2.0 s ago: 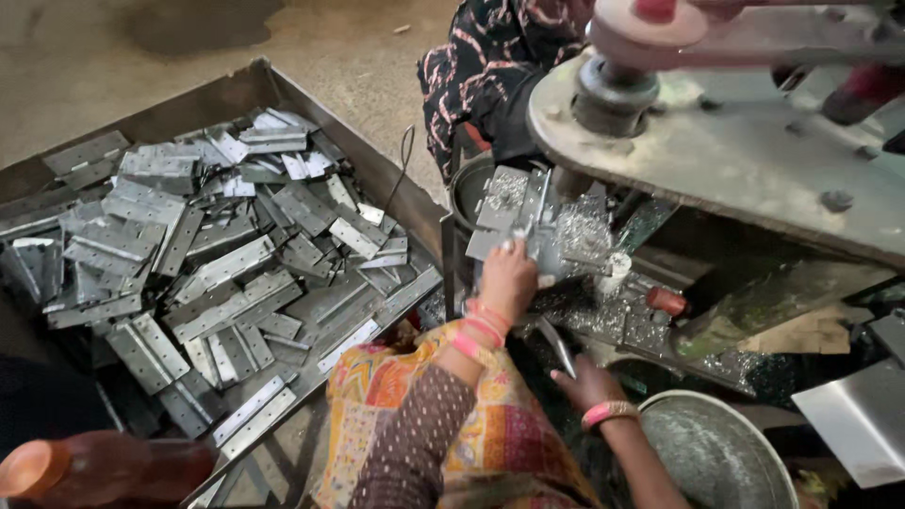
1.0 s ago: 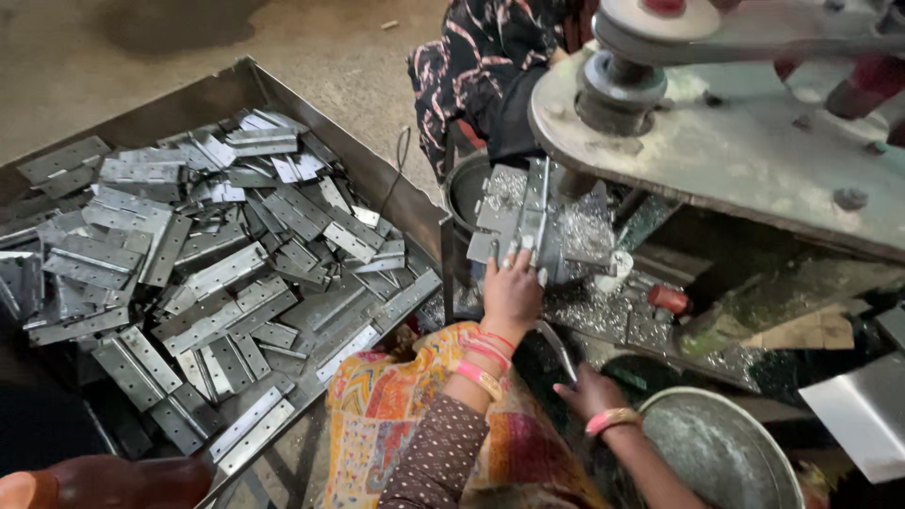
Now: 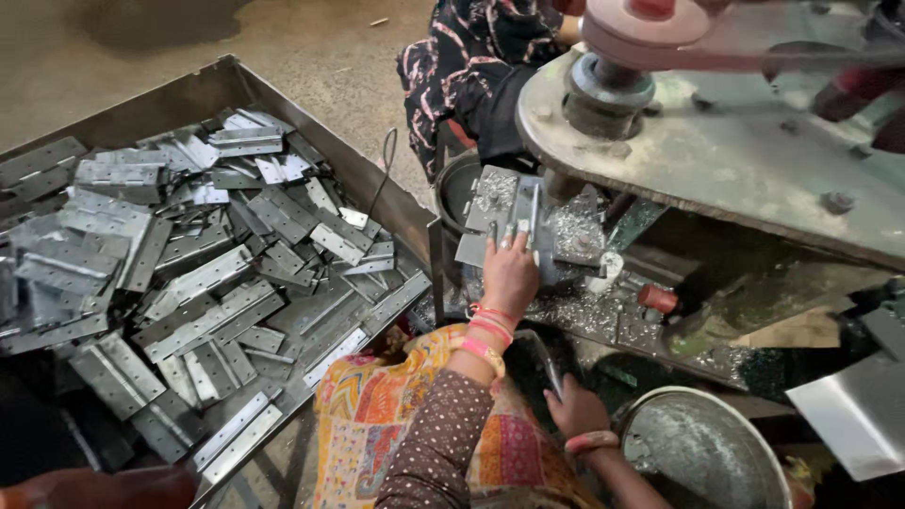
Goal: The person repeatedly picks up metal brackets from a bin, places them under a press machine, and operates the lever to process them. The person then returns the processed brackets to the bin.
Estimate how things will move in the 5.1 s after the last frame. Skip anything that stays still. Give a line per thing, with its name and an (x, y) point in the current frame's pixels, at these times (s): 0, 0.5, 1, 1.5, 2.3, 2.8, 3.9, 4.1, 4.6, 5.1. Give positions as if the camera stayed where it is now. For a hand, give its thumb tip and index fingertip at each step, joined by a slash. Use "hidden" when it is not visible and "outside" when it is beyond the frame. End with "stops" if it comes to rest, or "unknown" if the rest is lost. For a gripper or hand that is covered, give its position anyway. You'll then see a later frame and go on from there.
bent metal press lever: (546, 362) (546, 365) (548, 336) (548, 339) (544, 354) (549, 337) (547, 352) (551, 342) (564, 349) (565, 323)
steel hinge bracket: (523, 212) (524, 202) (528, 247) (531, 218) (525, 239) (524, 226) (526, 214) (522, 203) (532, 190) (532, 190)
steel hinge bracket: (238, 436) (238, 436) (238, 436) (238, 436) (238, 436) (238, 436) (238, 436) (238, 436) (238, 436) (244, 416)
left hand: (530, 260)/(528, 257) (523, 242)/(521, 244) (530, 306)/(524, 297) (544, 268)/(543, 261) (523, 271)/(517, 256) (521, 270)/(522, 262) (526, 273)/(523, 264) (527, 248)/(523, 246) (508, 285)/(510, 276) (244, 418)/(243, 393)
right hand: (544, 395)/(563, 393) (547, 393)/(565, 389) (555, 347)/(584, 329) (559, 341)/(595, 321) (541, 380)/(568, 354) (547, 375)/(572, 357) (546, 386)/(570, 373) (546, 380)/(572, 370) (553, 377)/(577, 368) (572, 361)/(598, 363)

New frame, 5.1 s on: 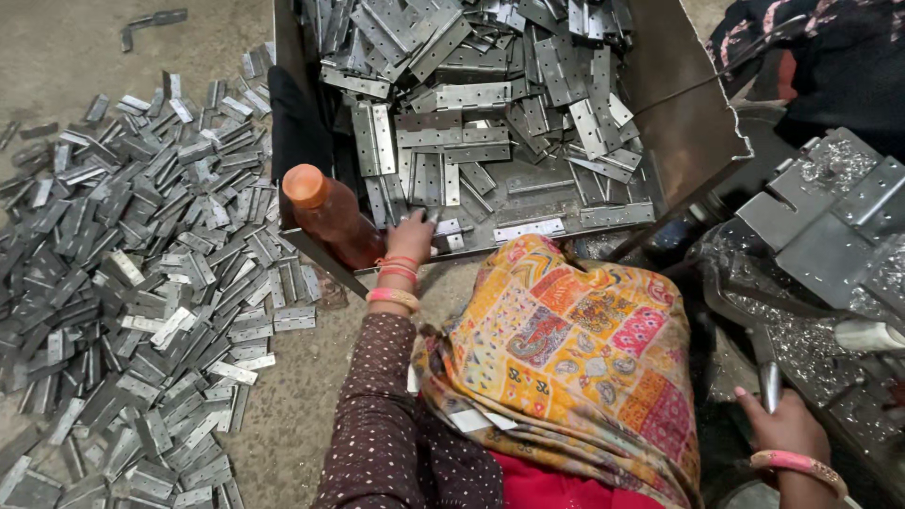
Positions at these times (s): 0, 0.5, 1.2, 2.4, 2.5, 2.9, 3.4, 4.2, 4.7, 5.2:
bent metal press lever: (761, 353) (768, 357) (734, 363) (744, 359) (733, 359) (726, 363) (722, 367) (736, 355) (726, 368) (766, 365)
steel hinge bracket: (438, 235) (448, 229) (738, 200) (826, 238) (840, 230) (854, 227) (849, 224) (853, 210) (849, 204) (820, 297)
left hand: (428, 235)/(436, 216) (439, 226)/(436, 205) (705, 215)/(709, 186) (792, 270)/(788, 262) (807, 260)/(802, 252) (792, 275)/(792, 262) (799, 266)/(794, 258) (809, 249)/(805, 245) (808, 245)/(795, 248) (792, 325)/(804, 307)
right hand: (741, 392)/(766, 414) (745, 388)/(776, 408) (707, 388)/(736, 400) (711, 382)/(742, 391) (706, 387)/(733, 398) (699, 388)/(736, 395) (697, 392)/(723, 404) (706, 387)/(737, 396) (706, 389)/(733, 402) (782, 373)/(851, 387)

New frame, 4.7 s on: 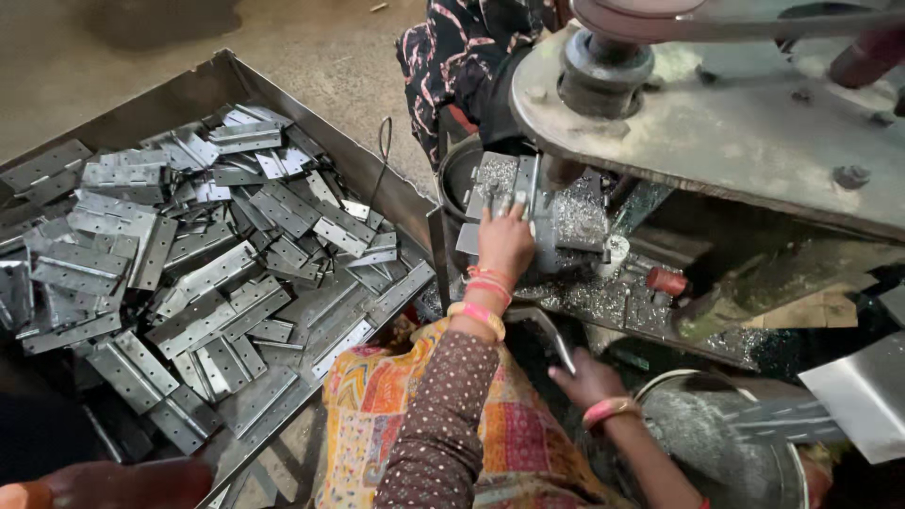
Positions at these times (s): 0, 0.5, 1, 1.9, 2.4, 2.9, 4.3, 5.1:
bent metal press lever: (556, 339) (555, 330) (554, 324) (551, 348) (552, 349) (555, 334) (588, 306) (595, 309)
steel hinge bracket: (526, 189) (544, 266) (499, 226) (523, 231) (527, 213) (530, 198) (534, 179) (534, 179)
left hand: (524, 230)/(522, 234) (539, 296)/(536, 280) (529, 247)/(526, 237) (526, 265)/(520, 253) (528, 248)/(524, 242) (537, 244)/(532, 240) (293, 343)/(283, 335) (285, 354)/(270, 354)
right hand: (554, 366)/(579, 361) (566, 328)/(605, 307) (567, 327)/(602, 308) (549, 383)/(570, 366) (553, 376)/(573, 367) (555, 366)/(577, 353) (587, 341)/(611, 335) (598, 342)/(621, 336)

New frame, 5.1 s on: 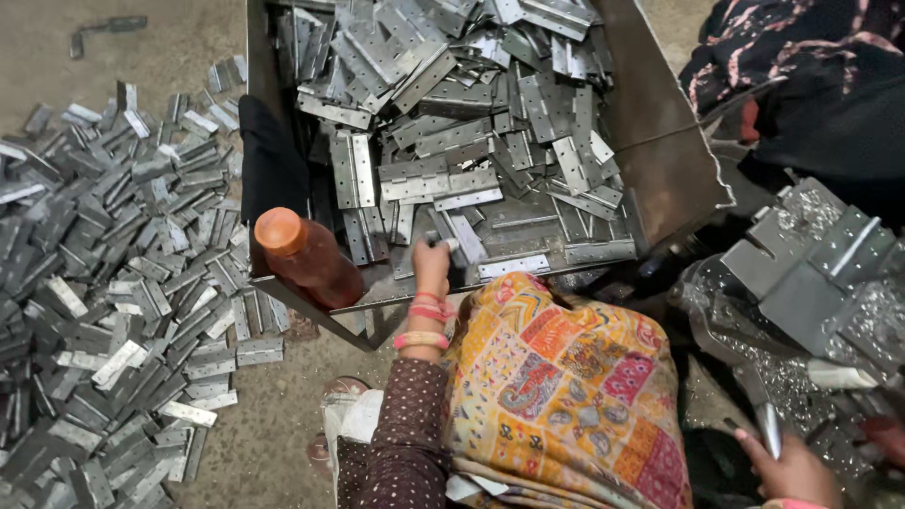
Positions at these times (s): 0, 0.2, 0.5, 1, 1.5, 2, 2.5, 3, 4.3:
bent metal press lever: (759, 403) (751, 398) (740, 397) (714, 390) (708, 389) (716, 386) (721, 392) (683, 403) (703, 394)
steel hinge bracket: (851, 247) (851, 247) (851, 247) (851, 247) (851, 247) (851, 247) (851, 247) (869, 232) hidden
steel hinge bracket: (455, 238) (459, 241) (464, 243) (696, 176) (706, 203) (781, 297) (792, 289) (790, 286) (818, 266)
left hand: (450, 237)/(436, 228) (453, 248)/(439, 237) (453, 246)/(429, 232) (666, 200)/(655, 151) (681, 216)/(678, 174) (755, 334)/(742, 300) (757, 339)/(757, 317) (754, 326)/(754, 310) (770, 305)/(769, 298)
right hand: (742, 434)/(765, 445) (733, 425)/(755, 435) (719, 419)/(735, 443) (696, 415)/(721, 427) (686, 416)/(713, 429) (689, 413)/(723, 423) (696, 411)/(729, 421) (661, 429)/(689, 438) (675, 424)/(710, 426)

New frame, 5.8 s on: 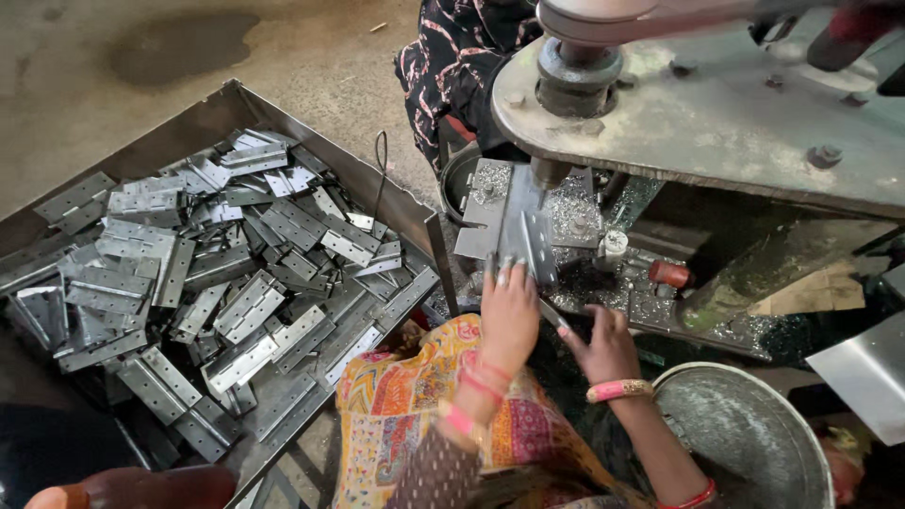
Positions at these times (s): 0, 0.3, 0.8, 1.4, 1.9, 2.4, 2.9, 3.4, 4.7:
bent metal press lever: (556, 321) (558, 326) (556, 322) (558, 320) (560, 346) (561, 349) (566, 331) (566, 329) (592, 321)
steel hinge bracket: (530, 247) (536, 265) (499, 238) (526, 232) (523, 230) (526, 215) (527, 201) (525, 195) (528, 178)
steel hinge bracket: (298, 341) (298, 341) (298, 341) (298, 341) (298, 341) (298, 341) (298, 341) (298, 341) (291, 321)
left hand: (533, 291)/(524, 276) (532, 282)/(528, 272) (522, 252)/(501, 238) (540, 252)/(523, 248) (525, 262)/(519, 254) (527, 247)/(522, 237) (533, 243)/(531, 243) (526, 241)/(526, 239) (317, 330)/(323, 316)
right hand: (560, 330)/(591, 305) (567, 324)/(606, 300) (567, 325)/(601, 301) (569, 331)/(596, 308) (557, 372)/(577, 357) (566, 374)/(585, 370) (565, 369)/(592, 354) (564, 364)/(590, 348) (596, 356)/(622, 350)

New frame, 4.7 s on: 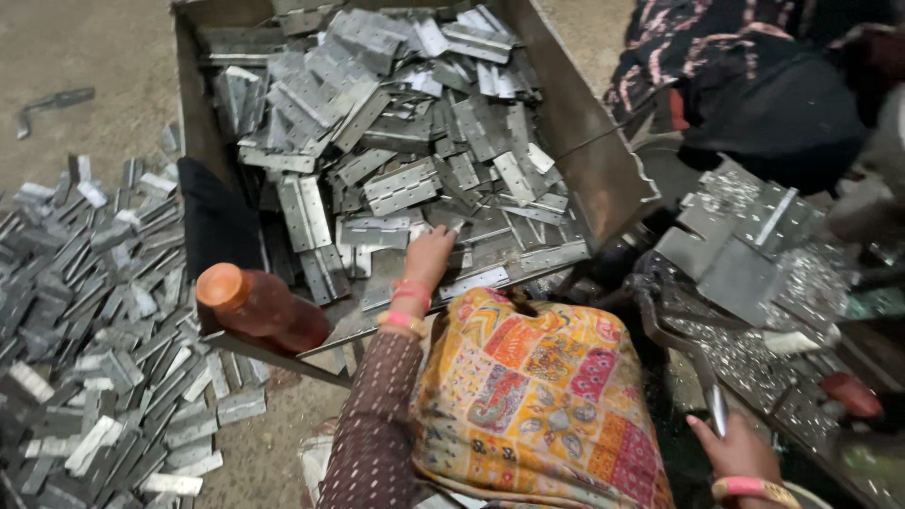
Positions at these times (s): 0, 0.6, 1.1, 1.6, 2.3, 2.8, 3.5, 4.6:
bent metal press lever: (707, 385) (676, 376) (683, 373) (677, 381) (687, 376) (665, 385) (675, 382) (658, 384)
steel hinge bracket: (445, 226) (745, 278) (746, 267) (755, 273) (761, 264) (758, 257) (773, 240) (771, 222)
left hand: (445, 241)/(455, 231) (712, 304)/(698, 269) (709, 295)/(702, 282) (707, 298)/(710, 280) (712, 288)/(708, 278) (707, 289)/(703, 280) (723, 282)/(718, 277) (716, 260)/(708, 259)
right hand: (691, 419)/(721, 430) (661, 408)/(689, 414) (661, 405)/(694, 406) (660, 409)/(693, 411) (665, 410)/(701, 410) (648, 415)/(676, 418) (656, 411)/(688, 413) (641, 418)/(675, 408)

